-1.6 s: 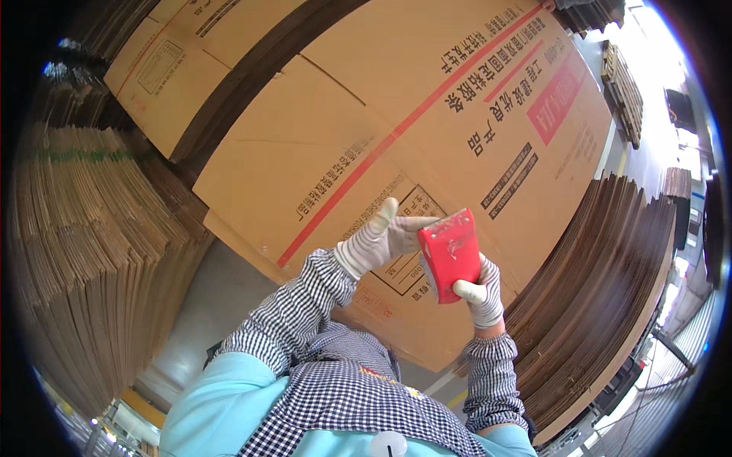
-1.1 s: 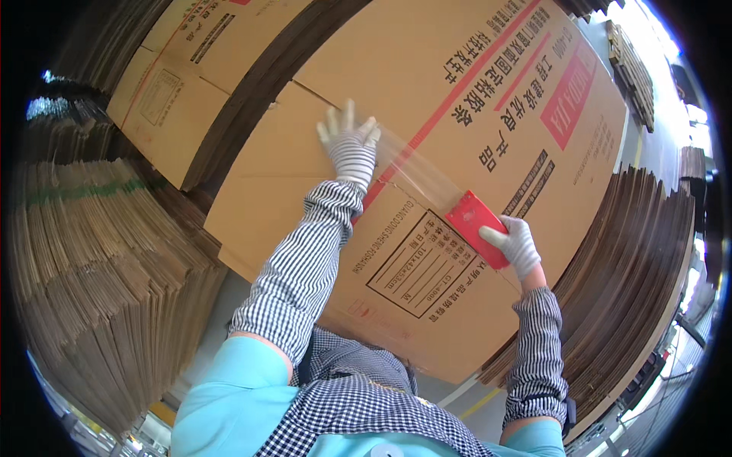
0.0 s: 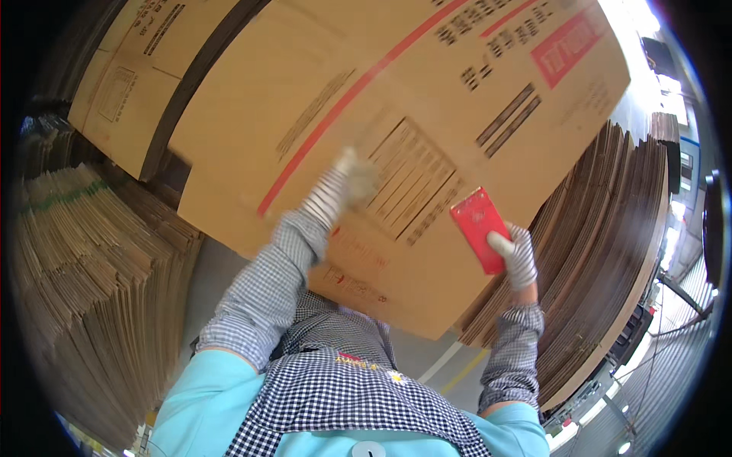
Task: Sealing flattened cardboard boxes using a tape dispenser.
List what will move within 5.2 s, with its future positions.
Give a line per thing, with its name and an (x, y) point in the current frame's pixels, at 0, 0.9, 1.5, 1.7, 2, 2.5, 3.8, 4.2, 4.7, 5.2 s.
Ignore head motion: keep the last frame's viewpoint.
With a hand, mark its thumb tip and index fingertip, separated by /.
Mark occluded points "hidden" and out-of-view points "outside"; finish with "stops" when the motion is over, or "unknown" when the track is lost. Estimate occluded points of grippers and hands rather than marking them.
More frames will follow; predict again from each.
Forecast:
red tape dispenser: (482, 230) (447, 189) (503, 231) (499, 257) (464, 346) (392, 388) hidden hidden (356, 366) (378, 383)
flattened printed cardboard box: (412, 126) (406, 123) (434, 114) (434, 116) (426, 154) (425, 175) (92, 24) (133, 32) (148, 23) (213, 56)
left hand: (340, 143)/(363, 159) (330, 86)/(319, 77) (355, 99)/(358, 103) (406, 88)/(414, 96) (425, 99)/(425, 103) (283, 281)/(288, 275) (91, 150)/(100, 151) (114, 149)/(122, 154) (114, 161)/(111, 162) (436, 214)/(450, 190)
right hand: (486, 232)/(484, 227) (446, 184)/(459, 187) (487, 230)/(492, 229) (492, 262)/(506, 268) (463, 346)/(475, 353) (392, 387)/(398, 389) (352, 327)/(363, 337) (359, 339)/(367, 346) (346, 356)/(366, 363) (379, 383)/(384, 385)

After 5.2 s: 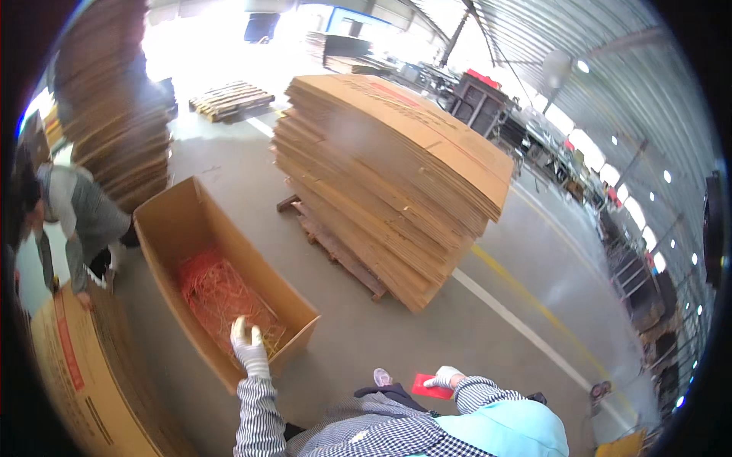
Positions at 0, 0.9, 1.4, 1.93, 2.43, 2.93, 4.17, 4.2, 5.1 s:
red tape dispenser: (432, 386) (482, 386) (490, 319) hidden hidden hidden (443, 302) (445, 304) (429, 366)
flattened printed cardboard box: (412, 123) (446, 147) (423, 137) (419, 184) (421, 171) (433, 154) (300, 331) (303, 333) (343, 362)
left hand: (261, 331)/(248, 320) (486, 211)/(483, 193) (431, 184)/(425, 184) (375, 298)/(355, 273) (432, 289)/(423, 243) (475, 309)/(452, 265) (380, 367)/(385, 369) (378, 368)/(385, 369) (402, 378)/(409, 364)
right hand: (427, 386)/(440, 380) (484, 380)/(489, 388) (500, 315)/(491, 318) (466, 262)/(465, 257) (477, 235)/(473, 233) (486, 221)/(492, 208) (456, 307)/(444, 297) (458, 308)/(445, 299) (448, 360)/(432, 357)

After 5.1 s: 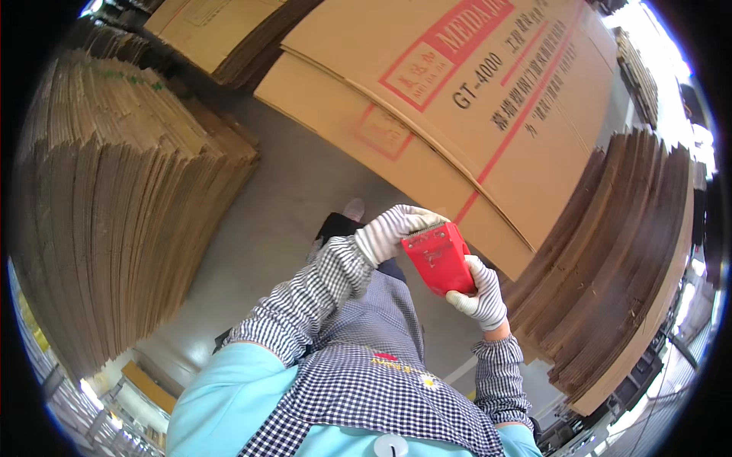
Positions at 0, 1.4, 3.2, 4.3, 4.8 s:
red tape dispenser: (439, 258) (515, 277) (491, 319) (416, 265) (475, 283)
flattened printed cardboard box: (469, 91) (469, 91) (469, 91) (436, 140) (436, 137)
left hand: (425, 204)/(445, 223) (304, 143)/(296, 150) (405, 269)/(434, 295) (301, 155)/(295, 157) (296, 152)/(296, 154)
right hand: (447, 292)/(455, 264) (497, 287)/(511, 282) (503, 331)/(493, 320) (418, 280)/(436, 278) (472, 297)/(485, 294)

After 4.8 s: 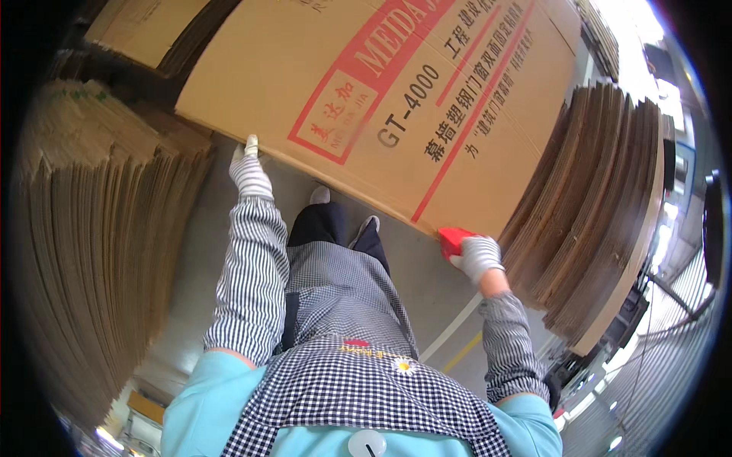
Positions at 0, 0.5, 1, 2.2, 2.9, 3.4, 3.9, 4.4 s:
red tape dispenser: (456, 242) (481, 212) (482, 211) (476, 276) (486, 386) (478, 366) (477, 368) (462, 353)
flattened printed cardboard box: (400, 97) (432, 66) (432, 66) (455, 49) (510, 132) (495, 206) (451, 218) (438, 159)
left hand: (249, 134)/(250, 135) (312, 124)/(272, 123) (455, 237)/(448, 234) (300, 103)/(318, 106) (392, 213)/(389, 197) (372, 265)/(365, 248) (304, 289)/(303, 270) (305, 329)/(295, 306)
right hand: (455, 257)/(468, 252) (477, 216)/(481, 215) (478, 213)/(481, 211) (486, 283)/(477, 272) (480, 394)/(482, 380) (456, 372)/(468, 373) (458, 371)/(466, 374) (441, 359)/(460, 360)

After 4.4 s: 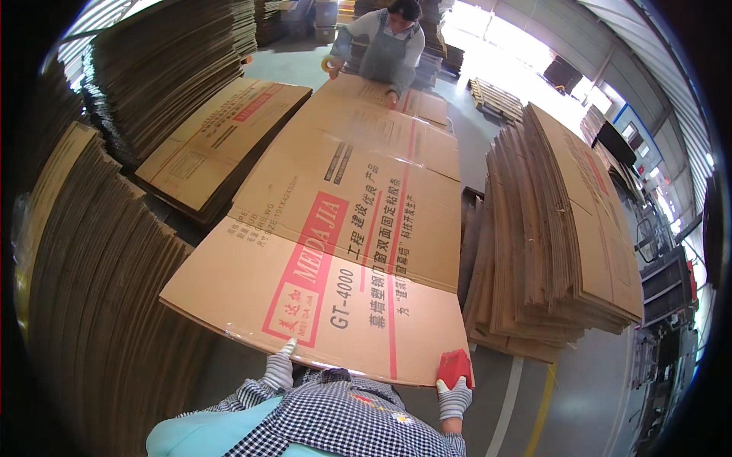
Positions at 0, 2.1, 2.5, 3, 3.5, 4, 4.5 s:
red tape dispenser: (455, 369) (453, 441) (451, 394) (365, 289) (357, 250) (368, 239) (375, 241)
flattened printed cardboard box: (349, 223) (362, 253) (347, 263) (347, 244) (347, 244) (347, 244) (347, 228)
left hand: (293, 353)/(286, 341) (331, 362)/(338, 343) (400, 386)/(404, 362) (265, 281)/(265, 283) (324, 223)/(349, 228) (316, 207)/(319, 212) (309, 210)/(311, 211)
right hand: (436, 382)/(459, 379) (448, 442)/(454, 440) (453, 396)/(453, 389) (378, 287)/(368, 292) (362, 261)/(366, 253) (370, 237)/(377, 240) (379, 235)/(386, 241)

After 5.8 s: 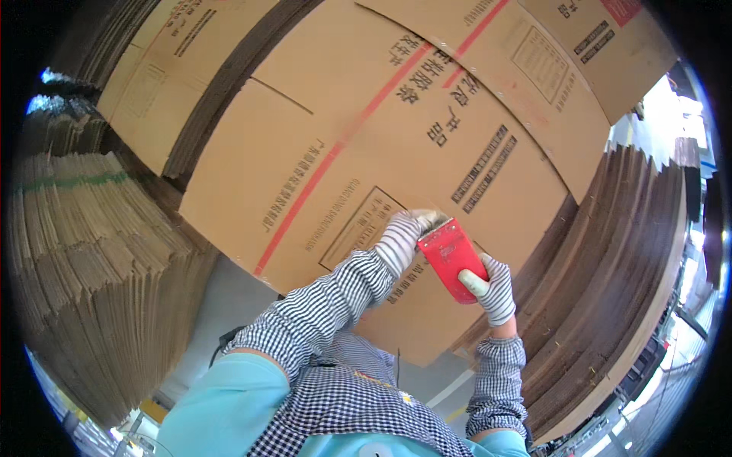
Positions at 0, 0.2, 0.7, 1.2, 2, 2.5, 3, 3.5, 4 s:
red tape dispenser: (453, 260) (446, 235) (468, 241) (488, 264) (387, 414) (381, 408) (464, 411) (517, 405) (553, 398)
flattened printed cardboard box: (412, 154) (412, 154) (392, 109) (411, 119) (428, 245) (387, 196) (447, 211) (462, 174) (533, 237)
left hand: (428, 204)/(433, 205) (334, 126)/(327, 116) (325, 117)/(333, 120) (284, 95)/(293, 93) (309, 267)/(312, 251) (325, 282)/(342, 277) (355, 309)/(354, 292) (375, 283)/(370, 276) (460, 332)/(452, 322)
right hand: (459, 273)/(467, 268) (444, 236)/(456, 234) (470, 240)/(477, 241) (487, 270)/(495, 271) (388, 412)/(395, 415) (380, 415)/(388, 415) (448, 380)/(449, 380) (516, 368)/(514, 369) (553, 395)/(554, 395)

